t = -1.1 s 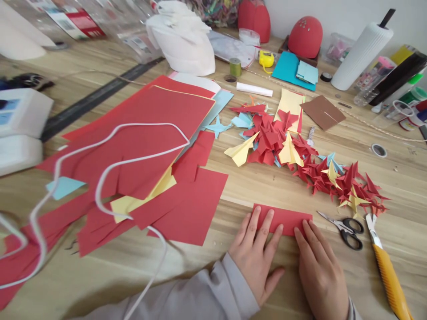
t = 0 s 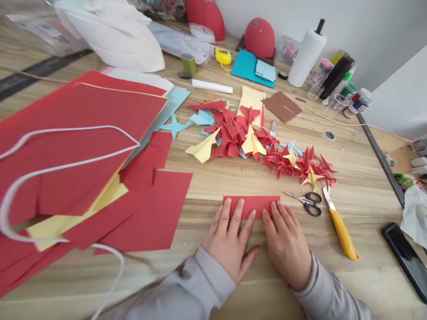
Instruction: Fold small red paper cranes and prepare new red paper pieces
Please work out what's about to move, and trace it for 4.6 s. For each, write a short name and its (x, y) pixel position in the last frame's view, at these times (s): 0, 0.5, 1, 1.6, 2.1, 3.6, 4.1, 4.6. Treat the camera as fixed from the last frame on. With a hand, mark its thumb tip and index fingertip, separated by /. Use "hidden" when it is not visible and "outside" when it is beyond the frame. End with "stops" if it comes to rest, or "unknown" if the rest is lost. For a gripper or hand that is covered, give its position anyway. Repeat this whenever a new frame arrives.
left hand: (260, 248)/(255, 212) (259, 243)/(257, 211) (242, 239)/(236, 206) (263, 233)/(259, 206) (229, 227)/(231, 205) (254, 211)/(255, 207) (254, 218)/(258, 213) (248, 219)/(251, 219)
right hand: (267, 230)/(262, 213) (260, 232)/(260, 212) (278, 222)/(274, 213) (269, 224)/(268, 210) (281, 219)/(276, 214) (262, 217)/(257, 215) (264, 222)/(252, 219) (267, 226)/(255, 222)

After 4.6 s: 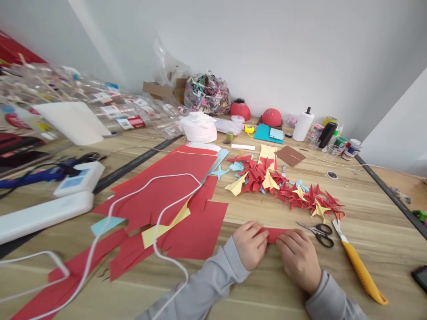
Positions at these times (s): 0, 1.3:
folded red paper strip: (273, 235) (259, 220)
left hand: (267, 238)/(270, 240) (253, 226)/(259, 225)
right hand: (283, 247)/(274, 244) (287, 231)/(283, 234)

